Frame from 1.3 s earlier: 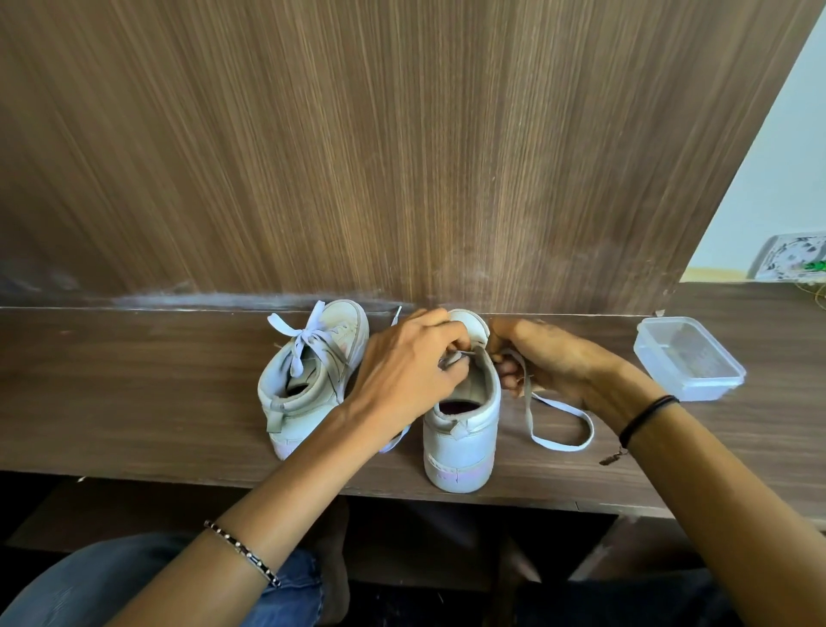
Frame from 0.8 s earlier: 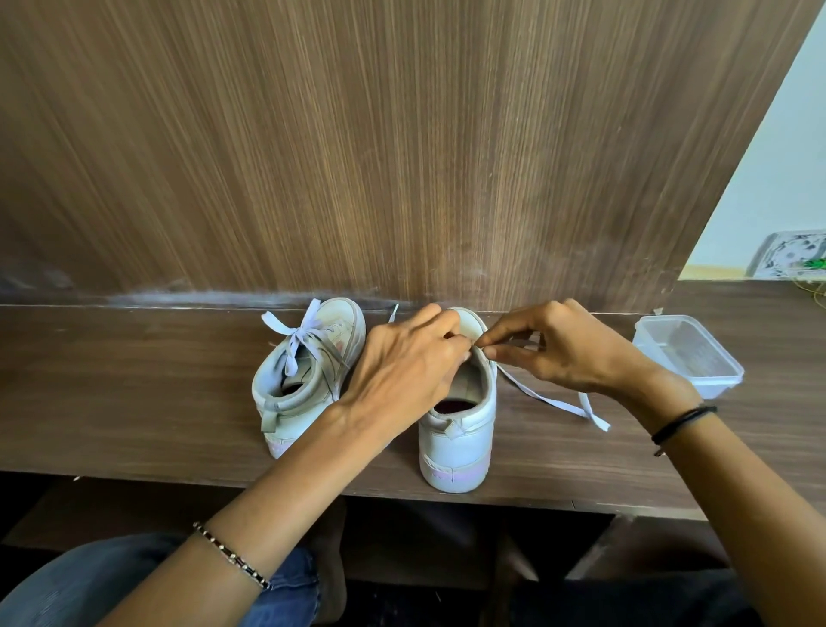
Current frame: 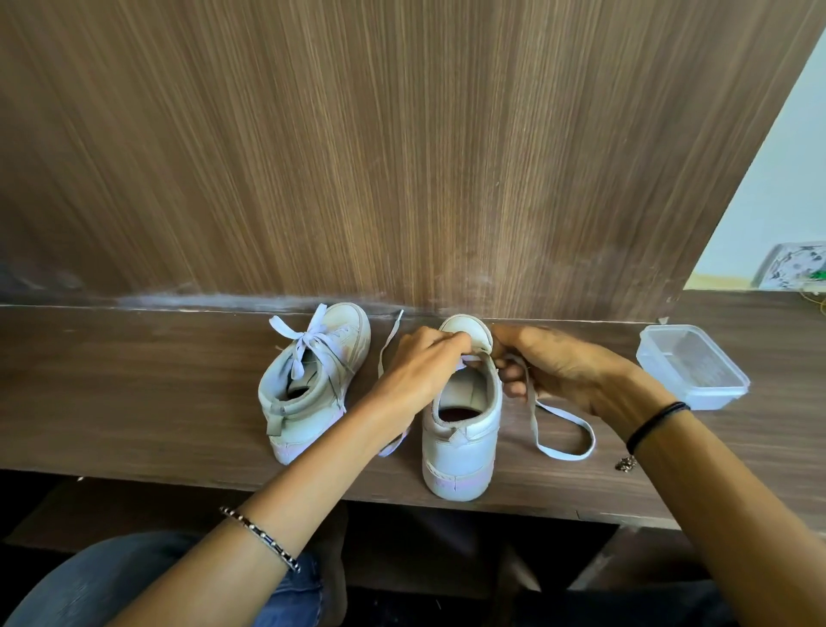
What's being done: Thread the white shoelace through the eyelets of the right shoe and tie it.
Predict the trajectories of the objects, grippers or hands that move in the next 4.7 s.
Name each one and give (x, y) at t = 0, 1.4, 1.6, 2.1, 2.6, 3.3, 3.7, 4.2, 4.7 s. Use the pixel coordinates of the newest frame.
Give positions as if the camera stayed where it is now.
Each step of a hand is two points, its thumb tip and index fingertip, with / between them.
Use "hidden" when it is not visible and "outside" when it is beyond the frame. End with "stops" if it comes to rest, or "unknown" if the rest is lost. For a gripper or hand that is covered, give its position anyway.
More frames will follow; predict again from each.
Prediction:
white shoelace: (490, 359) (478, 356) (486, 354) (505, 373) (486, 356) (477, 354) (477, 359) (472, 343) (468, 302)
left hand: (467, 345)/(468, 373) (462, 356)/(457, 366) (484, 356)/(478, 356) (474, 360)/(468, 365) (482, 367)/(458, 349) (456, 340)/(446, 371) (450, 336)/(439, 369) (443, 263)/(448, 299) (475, 260)/(489, 274)
right hand: (486, 351)/(490, 369) (514, 349)/(501, 353) (500, 358)/(483, 348) (503, 359)/(486, 355) (507, 356)/(492, 358) (499, 335)/(522, 358) (495, 339)/(522, 363) (491, 250)/(509, 297) (465, 210)/(462, 242)

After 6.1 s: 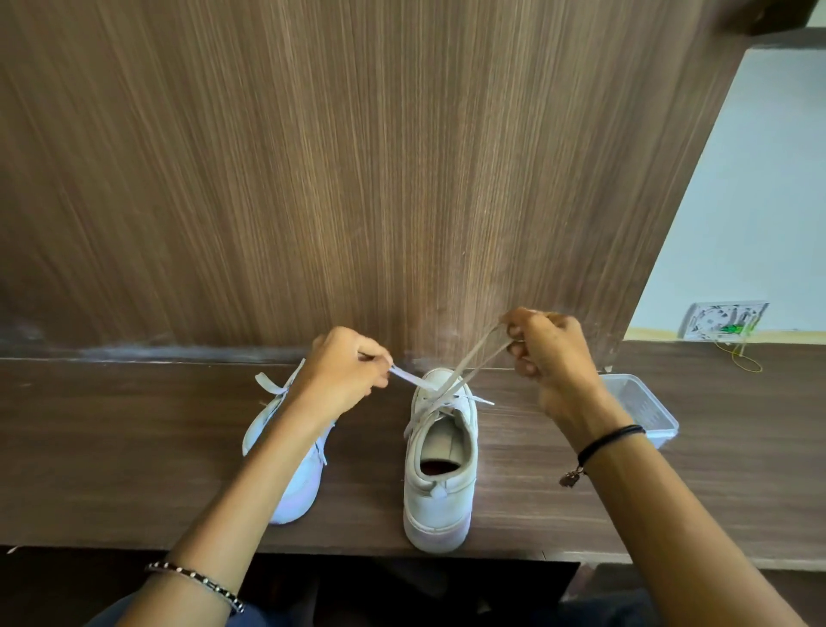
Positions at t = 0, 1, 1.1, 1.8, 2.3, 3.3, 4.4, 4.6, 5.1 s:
white shoelace: (449, 385) (481, 410) (474, 420) (454, 400) (451, 390) (457, 403) (445, 403) stops
left hand: (380, 358)/(392, 366) (442, 387)/(442, 404) (439, 383)/(433, 405) (448, 397)/(431, 406) (442, 390)/(435, 383) (443, 384)/(434, 411) (433, 386)/(426, 404) (416, 396)/(402, 423) (382, 333)/(373, 363)
right hand: (510, 322)/(504, 321) (480, 370)/(469, 361) (453, 407)/(454, 398) (466, 397)/(473, 403) (449, 349)/(472, 369) (460, 361)/(460, 386) (467, 397)/(471, 398) (474, 404)/(488, 418) (479, 355)/(492, 389)

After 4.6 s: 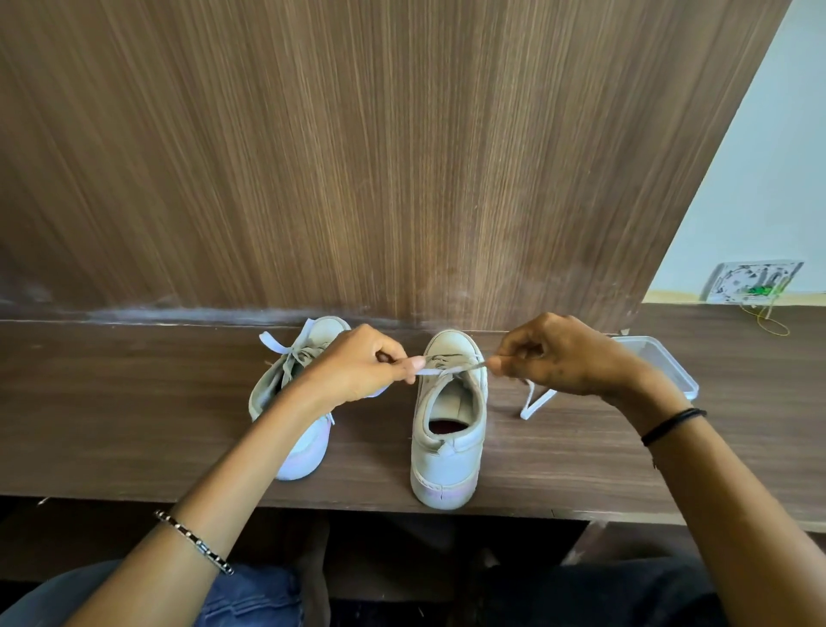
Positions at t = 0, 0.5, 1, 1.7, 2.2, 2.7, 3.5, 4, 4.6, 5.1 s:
left hand: (425, 356)/(411, 383) (389, 290)/(379, 321) (424, 291)/(431, 313) (444, 353)/(424, 373) (440, 330)/(448, 349) (438, 331)/(447, 332) (448, 341)/(454, 340) (447, 351)/(453, 334) (437, 358)/(446, 364) (441, 351)/(448, 353)
right hand: (485, 364)/(500, 379) (491, 313)/(505, 348) (475, 291)/(475, 322) (459, 353)/(473, 361) (477, 325)/(469, 351) (467, 326)/(450, 336) (451, 348)/(443, 335) (461, 343)/(456, 351) (465, 355)/(443, 343) (454, 356)/(452, 343)

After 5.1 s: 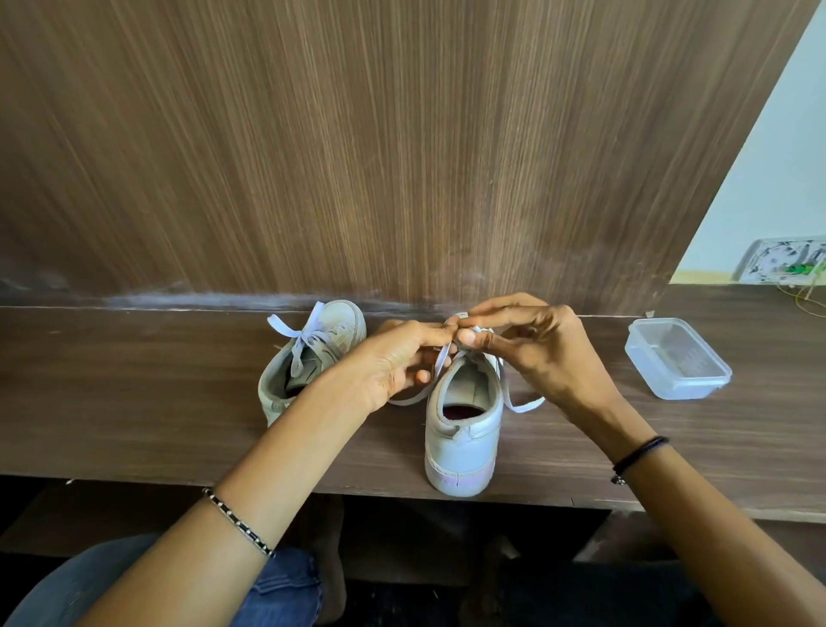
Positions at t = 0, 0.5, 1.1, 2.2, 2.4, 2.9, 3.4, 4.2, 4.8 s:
white shoelace: (462, 346) (463, 348) (463, 348) (464, 346) (466, 352) (443, 351) (467, 347) (461, 352) (470, 356)
left hand: (455, 334)/(462, 336) (441, 314)/(443, 325) (456, 311)/(441, 347) (443, 324)/(445, 339) (445, 315)/(447, 330) (444, 315)/(447, 332) (453, 311)/(444, 331) (434, 323)/(438, 337) (455, 347)/(471, 354)
right hand: (468, 338)/(466, 324) (481, 340)/(480, 340) (474, 359)/(485, 345) (479, 342)/(488, 350) (499, 306)/(500, 344) (454, 387)/(447, 361) (485, 323)/(490, 335) (490, 332)/(493, 348) (521, 367)/(515, 370)

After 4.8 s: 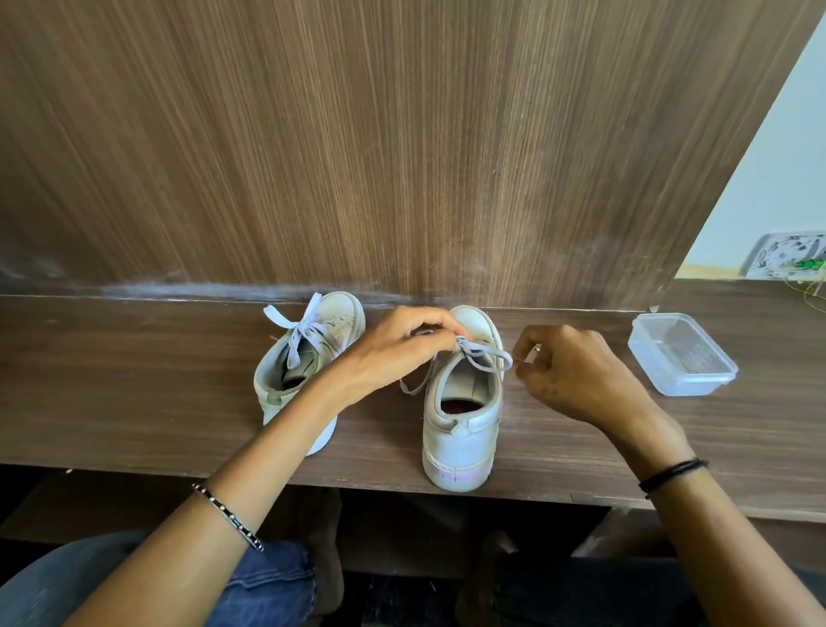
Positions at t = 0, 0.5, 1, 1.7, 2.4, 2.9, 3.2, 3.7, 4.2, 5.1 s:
left hand: (455, 340)/(471, 347) (481, 357)/(468, 349) (474, 349)/(474, 345) (459, 344)/(459, 341) (466, 351)/(464, 348) (464, 339)/(465, 347) (463, 339)/(464, 347) (464, 337)/(461, 345) (467, 347)/(467, 347) (464, 344)/(467, 345)
right hand: (522, 361)/(516, 365) (549, 287)/(560, 291) (573, 304)/(576, 295) (486, 346)/(500, 347) (475, 347)/(477, 336) (480, 345)/(483, 346) (475, 347)/(482, 346) (468, 352)/(492, 351) (474, 354)/(489, 355) (471, 346)/(471, 340)

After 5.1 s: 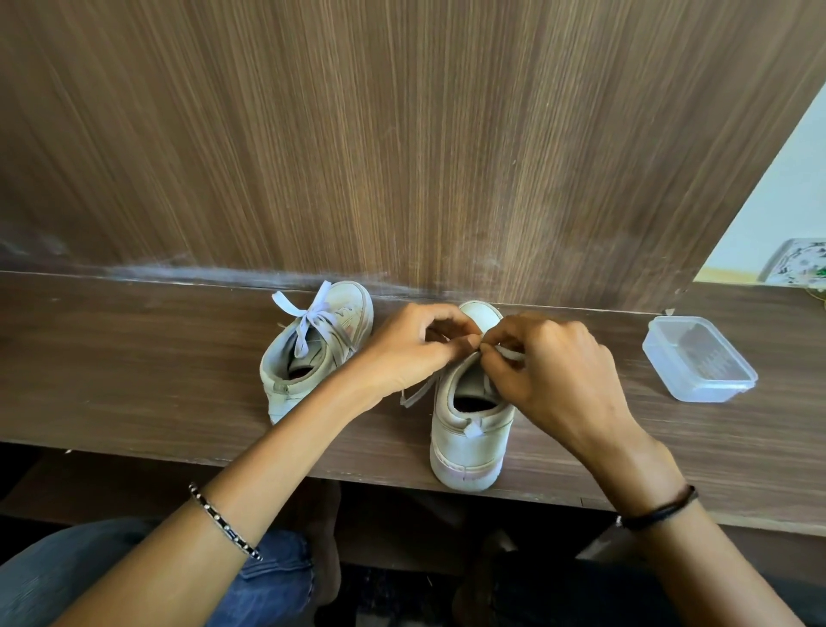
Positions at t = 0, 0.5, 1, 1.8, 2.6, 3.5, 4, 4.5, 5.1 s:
white shoelace: (479, 350) (475, 350) (493, 351) (495, 358) (491, 357) (491, 361) (485, 358) (488, 342) (483, 343)
left hand: (478, 339)/(481, 341) (479, 342)/(476, 343) (475, 342)/(488, 338) (477, 335)/(485, 347) (484, 344)/(483, 332) (482, 345)/(481, 335) (480, 339)/(481, 336) (475, 342)/(479, 339) (467, 356)/(463, 341)
right hand: (486, 342)/(485, 336) (485, 345)/(482, 349) (503, 317)/(481, 314) (487, 332)/(476, 344) (488, 337)/(477, 343) (493, 348)/(487, 354) (498, 330)/(496, 339) (577, 290)/(564, 276) (553, 281)/(533, 290)

